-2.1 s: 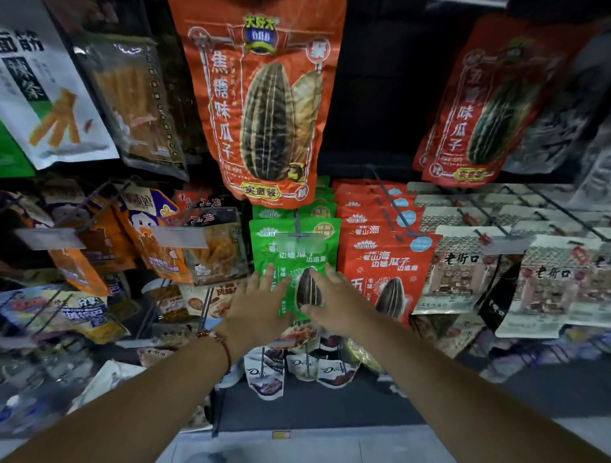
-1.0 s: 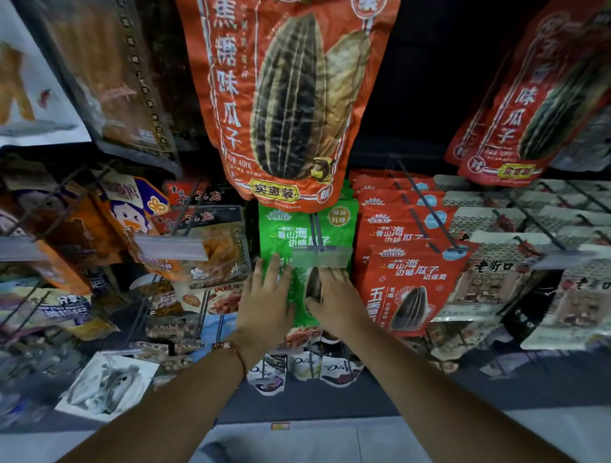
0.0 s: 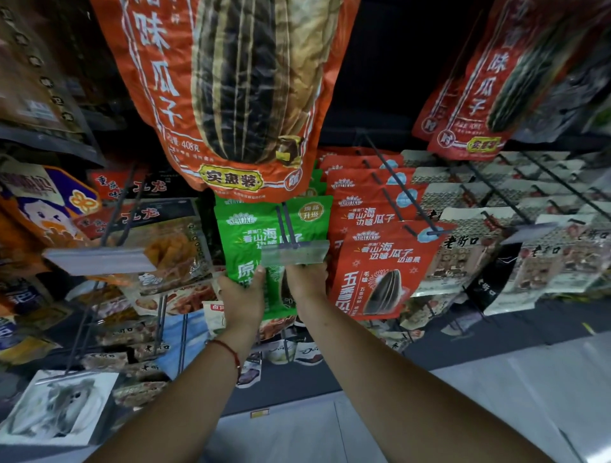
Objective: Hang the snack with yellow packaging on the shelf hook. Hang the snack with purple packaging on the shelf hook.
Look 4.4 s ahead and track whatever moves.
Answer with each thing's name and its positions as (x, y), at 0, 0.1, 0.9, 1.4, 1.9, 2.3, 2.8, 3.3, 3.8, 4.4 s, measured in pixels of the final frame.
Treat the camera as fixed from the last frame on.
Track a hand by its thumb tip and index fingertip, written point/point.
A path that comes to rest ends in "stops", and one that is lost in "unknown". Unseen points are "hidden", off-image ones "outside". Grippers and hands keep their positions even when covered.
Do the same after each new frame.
green sunflower seed bag: (275, 258) (275, 259) (264, 268) stops
red sunflower seed bag: (382, 270) (382, 270) (382, 270) (388, 272) (384, 262) (381, 255) (372, 253) (376, 257) stops
left hand: (260, 263)/(233, 268) (261, 265)/(235, 272) (312, 335)/(300, 284) (374, 315)/(364, 270) (380, 276)/(377, 232) (364, 289)/(360, 242) (372, 287)/(348, 272) (355, 295)/(337, 290) (415, 322)/(408, 276) (446, 283)/(449, 238)
right hand: (279, 247)/(311, 254) (279, 245)/(311, 254) (333, 322)/(356, 272) (407, 308)/(414, 258) (394, 277)/(401, 235) (394, 272)/(404, 238) (381, 269)/(385, 268) (388, 278)/(388, 279) (439, 308)/(443, 268) (463, 273)/(467, 230)

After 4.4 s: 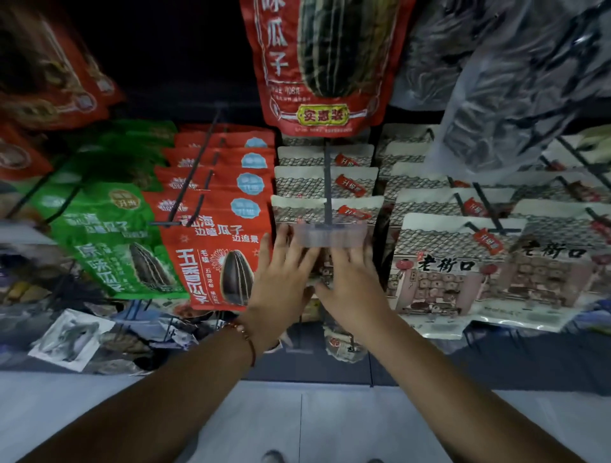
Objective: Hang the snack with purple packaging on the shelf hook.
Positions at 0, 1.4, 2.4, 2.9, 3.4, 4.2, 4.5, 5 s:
white five-spice sunflower seed bag: (325, 250) (326, 243) (312, 245) stops
white cream-flavor sunflower seed bag: (444, 277) (444, 277) (428, 262) (422, 267) (428, 274) (402, 279) stops
white pecan-flavor sunflower seed bag: (549, 265) (549, 265) (549, 265) (549, 265) (549, 265) (535, 260) (530, 257) (523, 255)
left hand: (312, 288)/(312, 235) (304, 314)/(301, 274) (442, 282)/(403, 223) (439, 301)/(389, 255) (426, 303)/(384, 246) (559, 325)/(566, 273) (547, 323)/(540, 261) (544, 311)/(542, 248)
right hand: (316, 279)/(332, 226) (345, 297)/(357, 272) (461, 268)/(500, 223) (442, 283)/(476, 279) (469, 291)/(480, 287) (571, 309)/(586, 255) (574, 290)/(600, 240) (555, 280)/(585, 231)

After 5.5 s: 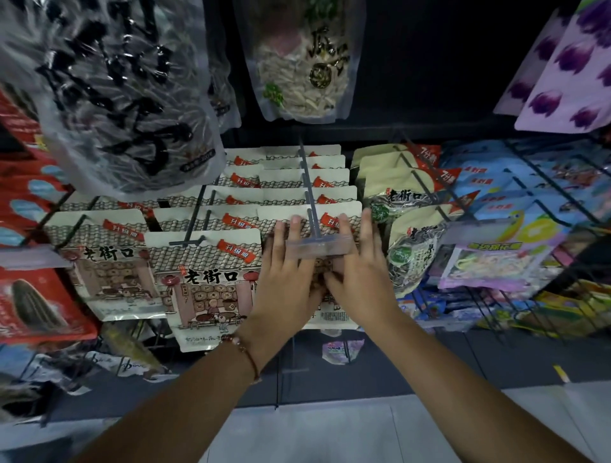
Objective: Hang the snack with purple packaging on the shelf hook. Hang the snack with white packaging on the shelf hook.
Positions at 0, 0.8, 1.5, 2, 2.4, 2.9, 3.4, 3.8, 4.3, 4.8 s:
cream bag of original-flavor black sunflower seeds: (417, 250) (417, 250) (409, 234) (403, 233) (407, 230) (400, 234) stops
blue and purple marshmallow bag: (501, 246) (501, 246) (501, 246) (501, 246) (501, 246) (501, 246) (488, 225) (475, 234) (478, 230) (485, 234)
left hand: (321, 284)/(315, 229) (388, 334)/(386, 282) (419, 257)/(406, 219) (403, 249)/(387, 202) (420, 268)/(400, 220) (489, 296)/(481, 248) (506, 260)/(500, 222) (486, 254)/(450, 223) (500, 244)/(468, 226) (488, 284)/(453, 250)
right hand: (328, 271)/(344, 213) (418, 307)/(425, 260) (430, 245)/(440, 214) (425, 224)/(417, 230) (439, 230)/(423, 236) (530, 281)/(530, 241) (527, 248)/(524, 216) (515, 242)/(526, 230) (504, 234)/(505, 232) (527, 247)/(534, 230)

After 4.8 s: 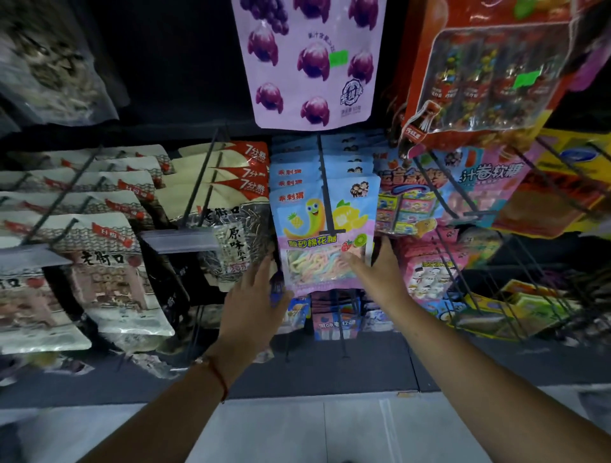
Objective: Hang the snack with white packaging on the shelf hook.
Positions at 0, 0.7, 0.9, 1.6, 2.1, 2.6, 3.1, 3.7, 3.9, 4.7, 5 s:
dark blue candy machine packet: hidden (271, 314) (271, 314) (271, 314) (272, 320) (273, 303) (280, 298) stops
left hand: (293, 291)/(268, 255) (220, 413)/(221, 356) (224, 420)/(223, 361) (242, 403)/(237, 364) (263, 345)/(256, 317) (274, 321)/(261, 301) (276, 323)/(252, 304) (244, 372)/(236, 345) (204, 396)/(195, 360) outside (1, 436)/(10, 389)
right hand: (342, 252)/(371, 232) (261, 399)/(277, 344) (264, 405)/(277, 348) (282, 401)/(284, 358) (276, 345)/(279, 325) (277, 317)/(279, 296) (282, 320)/(301, 301) (273, 369)/(287, 340) (240, 391)/(252, 352) outside (19, 432)/(51, 384)

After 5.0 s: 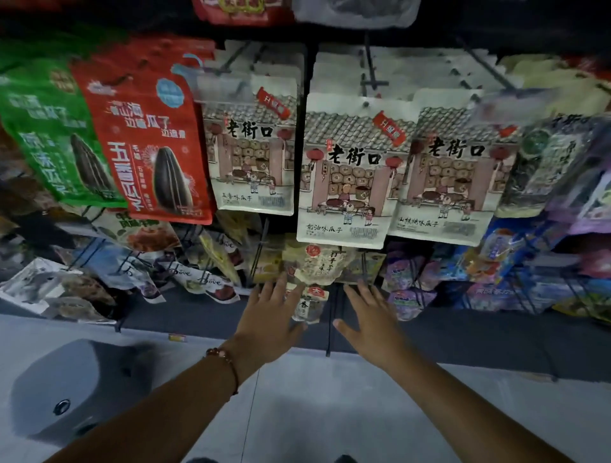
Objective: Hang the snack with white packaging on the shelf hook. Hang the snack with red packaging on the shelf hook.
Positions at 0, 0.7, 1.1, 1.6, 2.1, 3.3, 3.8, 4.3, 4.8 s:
beige bag of pale sunflower seeds: (320, 263) (334, 251) (339, 238) stops
cream bag of dark sunflower seeds with red seal: (309, 304) (309, 304) (309, 304) (309, 304) (309, 304) (304, 287) (303, 286) (302, 287) (293, 292)
left hand: (306, 319)/(302, 278) (324, 283)/(315, 258) (334, 269)/(319, 247) (335, 267)/(304, 242) (333, 264)/(309, 239) (300, 310)/(300, 286) (302, 298)/(283, 277) (298, 303)/(282, 286) (240, 319)/(238, 295)
right hand: (334, 315)/(345, 278) (326, 271)/(353, 252) (336, 260)/(354, 242) (338, 260)/(351, 246) (333, 258)/(352, 247) (301, 311)/(308, 288) (300, 291)/(317, 285) (303, 303)/(325, 291) (260, 333)/(264, 305)

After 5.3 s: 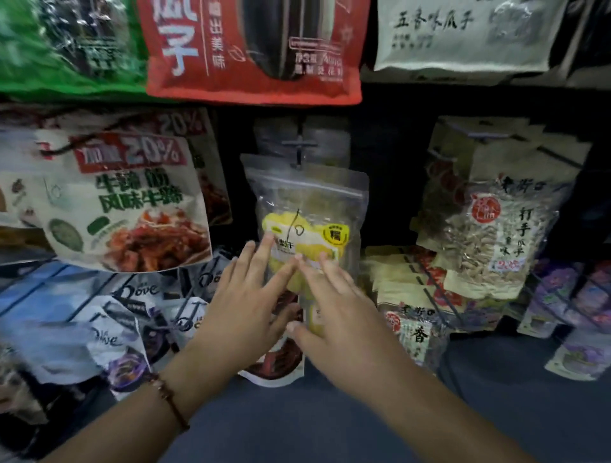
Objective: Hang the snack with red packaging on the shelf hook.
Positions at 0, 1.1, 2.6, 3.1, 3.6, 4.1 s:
clear bag of yellow dried pineapple: (305, 229) (312, 219) (299, 180) (308, 199) stops
white beef tendon snack bag: (124, 200) (124, 200) (124, 200) (124, 200) (142, 194) (182, 183)
left hand: (295, 303)/(293, 254) (301, 241)/(301, 228) (285, 238)/(278, 200) (269, 275)/(257, 224) (145, 276)/(125, 220) (157, 244)/(146, 196)
right hand: (286, 316)/(299, 246) (329, 277)/(327, 227) (297, 246)/(304, 209) (300, 270)/(297, 217) (152, 288)/(143, 229) (159, 237)/(152, 190)

